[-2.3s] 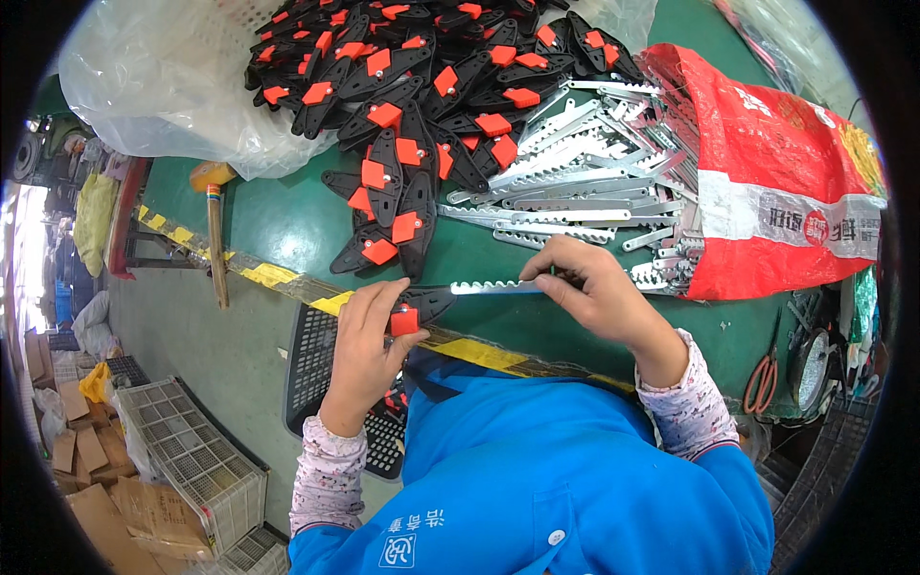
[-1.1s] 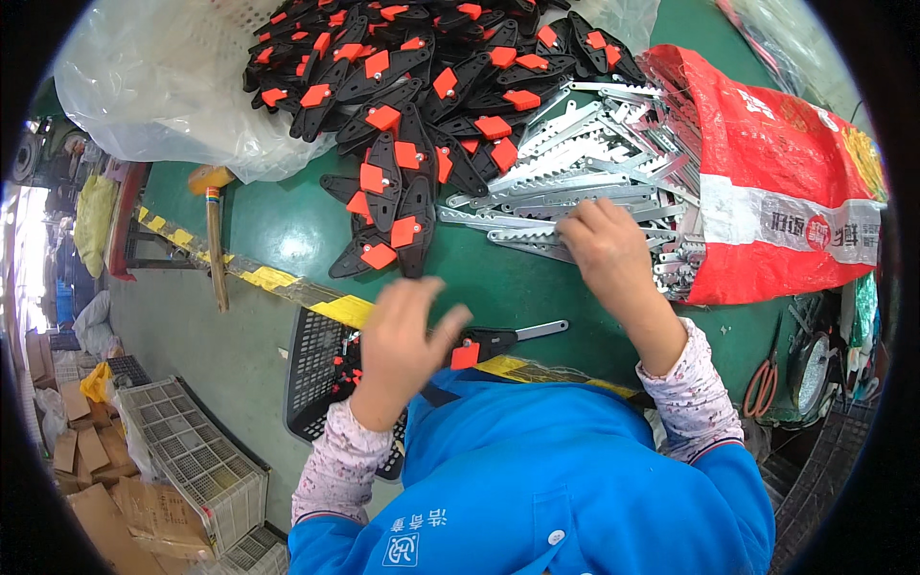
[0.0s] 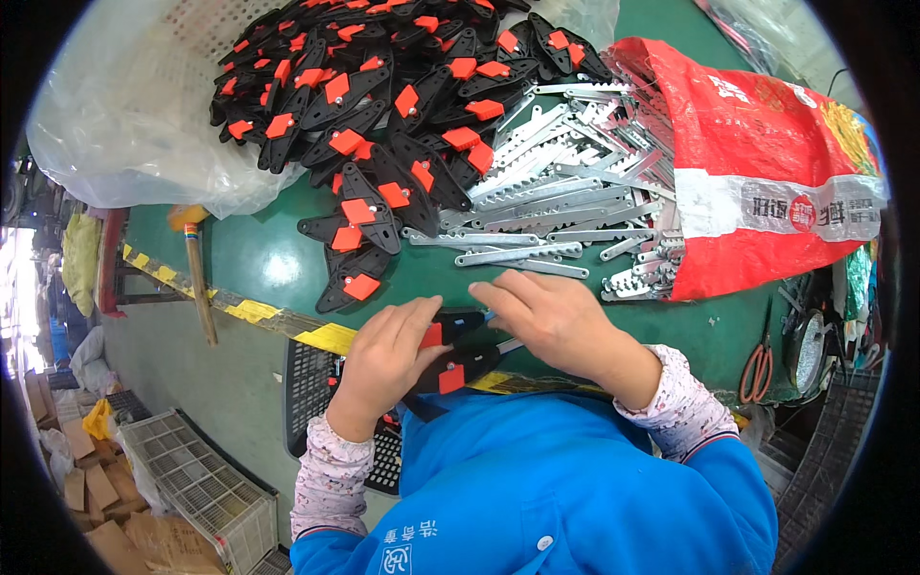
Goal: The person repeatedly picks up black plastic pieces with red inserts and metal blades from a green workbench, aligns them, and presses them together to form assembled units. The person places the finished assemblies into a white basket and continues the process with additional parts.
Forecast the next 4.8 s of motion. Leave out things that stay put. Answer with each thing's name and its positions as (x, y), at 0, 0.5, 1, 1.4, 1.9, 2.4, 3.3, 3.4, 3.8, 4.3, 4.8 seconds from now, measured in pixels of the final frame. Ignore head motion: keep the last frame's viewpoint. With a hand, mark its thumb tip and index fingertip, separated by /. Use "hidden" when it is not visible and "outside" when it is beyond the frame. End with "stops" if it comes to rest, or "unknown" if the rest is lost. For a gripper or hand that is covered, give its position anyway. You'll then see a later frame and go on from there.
black plastic piece with red insert: (436, 331) (423, 345) (413, 365) stops
black plastic piece with red insert: (358, 282) (358, 282) (355, 287) (301, 365) (388, 359) (381, 352) (442, 341) (443, 339) (414, 360) (389, 363) (389, 363)
black plastic piece with red insert: (365, 210) (365, 210) (365, 210) (365, 210) (365, 210) (365, 210) (365, 210) (365, 210) (365, 210) (382, 237) (378, 297)
notched metal blade: hidden hidden (503, 256) (482, 332) (488, 326) (564, 269) (504, 304) (503, 311) (480, 349) (473, 345) (473, 345)
left hand: (443, 351)/(439, 300) (450, 352)/(442, 316) (362, 310)/(330, 271) (333, 359)/(307, 313) (410, 363)/(403, 335) (416, 357)/(392, 296) (462, 352)/(447, 305) (461, 349)/(446, 306) (442, 373)/(434, 334) (367, 259)/(386, 213) (386, 317)/(376, 267)
right hand: (502, 328)/(487, 305) (520, 264)/(513, 253) (524, 248)/(522, 238) (507, 329)/(506, 314) (516, 329)/(516, 313) (555, 264)/(550, 255) (487, 301)/(472, 294) (499, 300)/(484, 308) (478, 249)/(478, 243) (500, 260)/(490, 252) (497, 278)/(496, 268)

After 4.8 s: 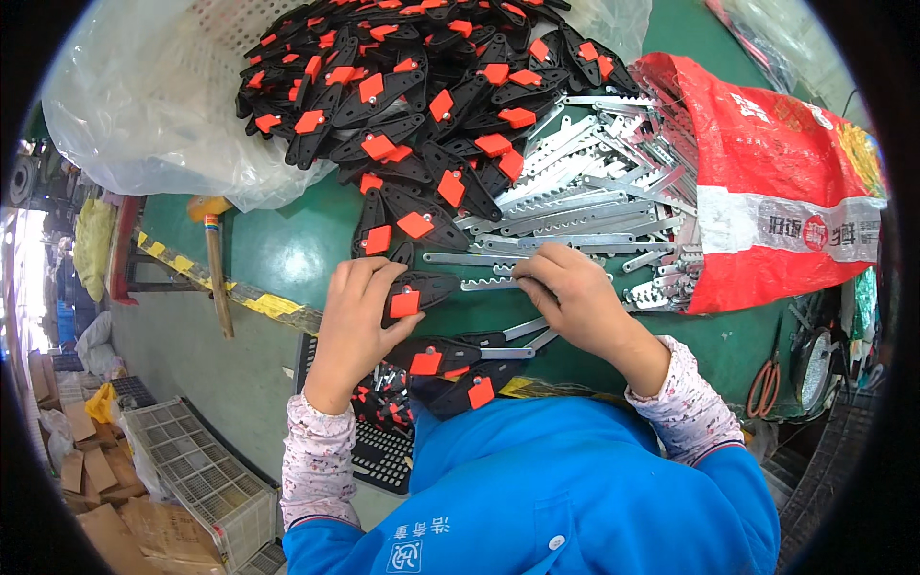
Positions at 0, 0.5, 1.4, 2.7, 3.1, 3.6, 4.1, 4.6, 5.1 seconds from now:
black plastic piece with red insert: (405, 299) (422, 329) (443, 332) stops
black plastic piece with red insert: (400, 257) (400, 257) (404, 292) (422, 311) (406, 328) hidden hidden hidden hidden
black plastic piece with red insert: (420, 221) (420, 221) (420, 221) (420, 221) (420, 221) (429, 291) (399, 300) (396, 302) (425, 307)
notched metal blade: (503, 285) (506, 304) (499, 292) (499, 292) (499, 292) (499, 292) (499, 292) (499, 292) hidden
notched metal blade: (477, 260) (477, 260) (467, 248) (504, 282) (455, 294) (458, 272) stops
notched metal blade: hidden hidden hidden hidden hidden hidden (474, 267) (473, 268) (468, 289)
left hand: (410, 318)/(403, 269) (424, 354)/(426, 299) (411, 308)/(386, 272) (436, 330)/(427, 277) (428, 338)/(416, 297) (413, 310)/(433, 249) (409, 321)/(400, 265) (402, 323)/(396, 262) (422, 335)/(425, 269)
right hand: (522, 285)/(522, 275) (530, 312)/(528, 290) (495, 267)/(482, 250) (486, 266)/(466, 269) (450, 265)/(451, 225) (510, 253)/(518, 220) (491, 272)/(489, 258) (490, 271)/(488, 258) (480, 299)/(473, 286)

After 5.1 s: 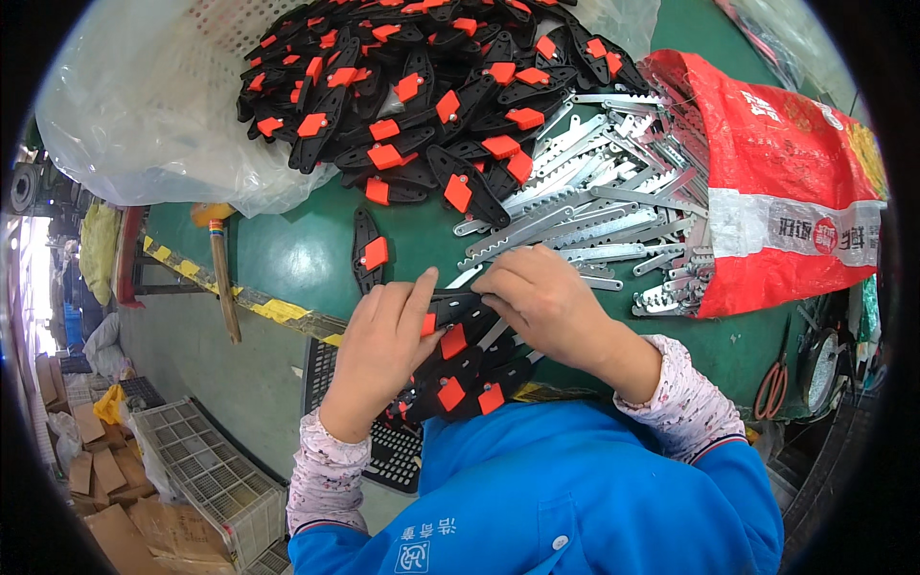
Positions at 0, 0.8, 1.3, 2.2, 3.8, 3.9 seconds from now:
black plastic piece with red insert: (490, 395) (454, 417) hidden hidden hidden hidden
black plastic piece with red insert: (450, 390) (417, 416) hidden hidden hidden hidden
black plastic piece with red insert: (371, 253) (371, 253) (371, 245) (396, 324) (458, 362) (458, 362)
black plastic piece with red insert: (463, 190) (463, 190) (463, 190) (463, 190) (403, 289) (402, 291)
notched metal blade: hidden hidden hidden (462, 274) (536, 348) (536, 348)
left hand: (430, 339)/(432, 274) (450, 368)/(420, 340) (334, 301)/(341, 250) (417, 337)/(397, 282) (420, 299)/(392, 247) (418, 304)/(392, 254)
right hand: (488, 304)/(481, 291) (486, 374)/(458, 342) (381, 304)/(367, 289) (472, 281)/(468, 271) (501, 234)/(498, 218) (499, 229)/(499, 214)

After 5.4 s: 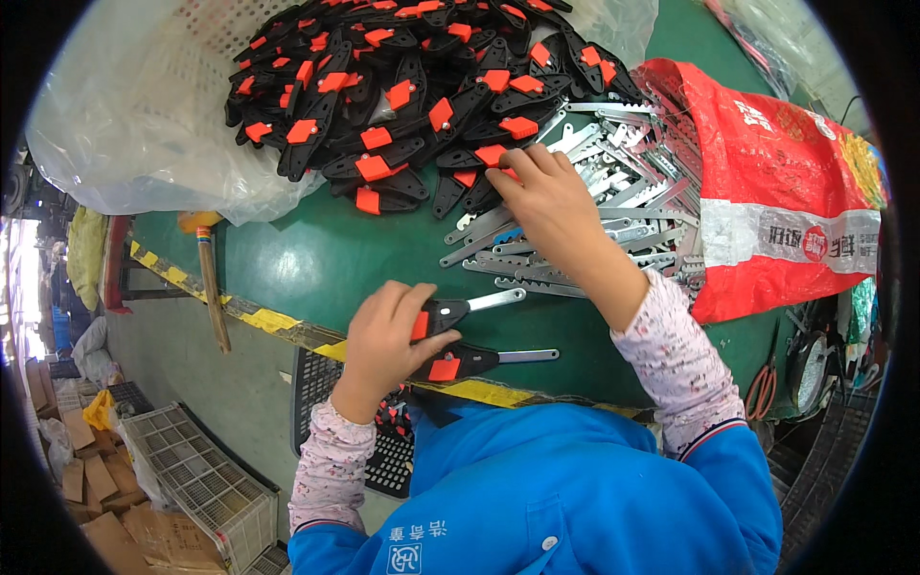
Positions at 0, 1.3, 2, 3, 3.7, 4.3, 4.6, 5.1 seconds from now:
black plastic piece with red insert: (425, 322) (430, 361) stops
black plastic piece with red insert: (497, 181) (417, 314) (435, 303) (413, 322) (430, 311) (416, 335) stops
black plastic piece with red insert: hidden hidden hidden (367, 168) (367, 168) (381, 200) (414, 271) (400, 299)
notched metal blade: (494, 299) (499, 332) stops
notched metal blade: hidden hidden (505, 263) (536, 271) (506, 280) (470, 302) stops
left hand: (451, 334)/(429, 289) (447, 322)/(411, 264) (455, 323)/(428, 263) (432, 339)/(409, 290) (453, 323)/(430, 272) (402, 290)/(371, 250) (435, 289)/(406, 234) (419, 317)/(399, 264)
right hand: (500, 205)/(491, 177) (518, 212)/(505, 204) (576, 216)/(549, 205) (572, 235)/(562, 224) (487, 271)/(477, 262) (403, 222)/(413, 212) (474, 309)/(464, 287) (502, 261)/(485, 251)

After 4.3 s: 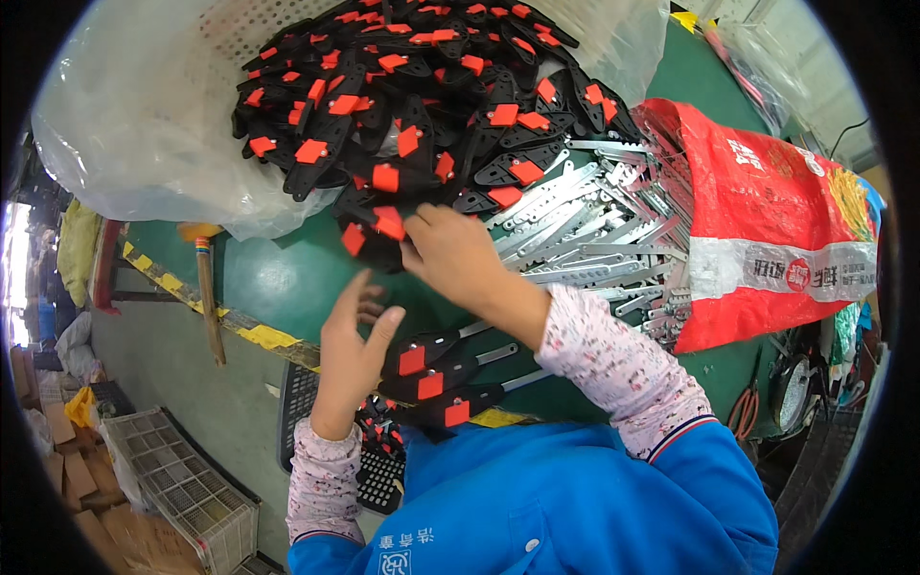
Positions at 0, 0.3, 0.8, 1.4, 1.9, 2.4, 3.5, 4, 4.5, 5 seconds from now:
black plastic piece with red insert: (387, 226) (420, 298) (402, 324) (448, 316) (418, 360) stops
black plastic piece with red insert: hidden (391, 221) (391, 221) (391, 221) (391, 221) (396, 221) (432, 306) (423, 314) hidden hidden
black plastic piece with red insert: hidden hidden hidden hidden hidden hidden hidden hidden (467, 244) (412, 301)
notched metal blade: hidden hidden (468, 285) (501, 299) (487, 331) stops
notched metal blade: hidden hidden hidden hidden (521, 274) (503, 291) (509, 285) (485, 296) (489, 316) (489, 316)
left hand: (403, 314)/(372, 273) (437, 315)/(410, 260) (418, 341)/(400, 289) (446, 339)/(444, 283) (420, 345)/(422, 323) (412, 241)/(371, 213) (435, 331)/(440, 273) (427, 334)/(430, 286) (460, 318)/(444, 233) (417, 317)/(409, 260)
right hand: (405, 247)/(415, 238) (472, 335)/(464, 314) (500, 290)/(485, 280) (494, 318)/(504, 294) (539, 306)/(542, 297) (514, 303)/(510, 287) (502, 300)/(520, 277) (484, 263)/(486, 232) (485, 264)/(488, 248) (518, 282)/(522, 270)

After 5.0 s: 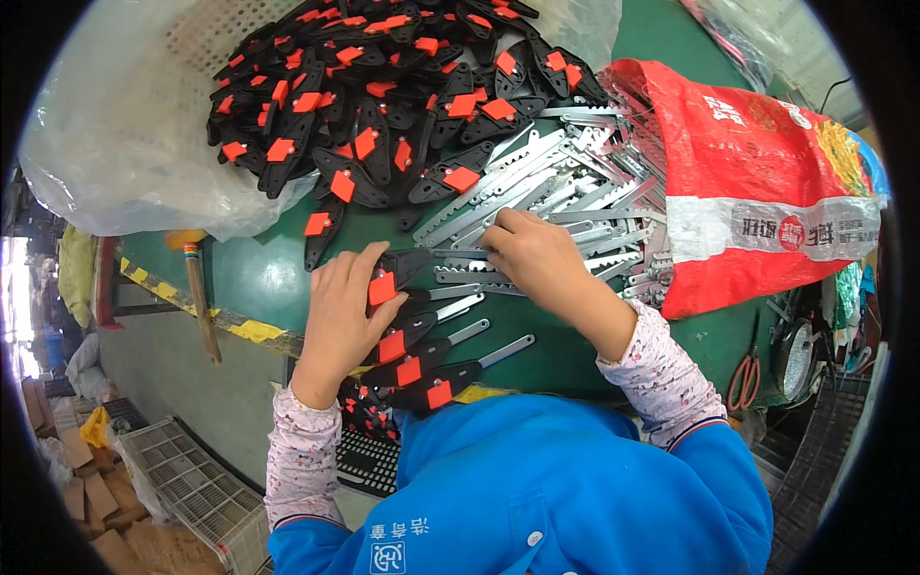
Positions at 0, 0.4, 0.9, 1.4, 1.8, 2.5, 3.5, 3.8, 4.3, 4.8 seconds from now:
black plastic piece with red insert: (385, 283) (381, 291) (399, 297) (408, 304) hidden hidden hidden hidden hidden hidden
black plastic piece with red insert: (321, 226) (321, 226) (321, 226) (321, 226) (321, 226) (373, 277) (411, 318) (418, 335) (398, 328) (421, 338)
notched metal blade: (471, 254) (489, 227) (474, 254) (444, 299) hidden hidden hidden hidden hidden hidden
notched metal blade: hidden hidden hidden hidden hidden (479, 256) (473, 253) (455, 288) (470, 303) (482, 316)
left hand: (393, 299)/(379, 244) (396, 307)/(381, 255) (407, 314)/(386, 265) (432, 331)/(413, 285) (329, 364)/(312, 356) (375, 259)/(335, 247) (399, 331)/(365, 267) (431, 343)/(418, 295) (413, 340)/(397, 293) (436, 353)/(424, 306)
right hand: (493, 257)/(495, 244) (485, 217)/(484, 207) (448, 265)/(447, 259) (480, 363)/(457, 322) (383, 410)/(368, 400) (488, 258)/(488, 246) (454, 285)/(446, 292) (463, 307)/(469, 290) (485, 314)/(495, 297) (465, 334)/(465, 306)

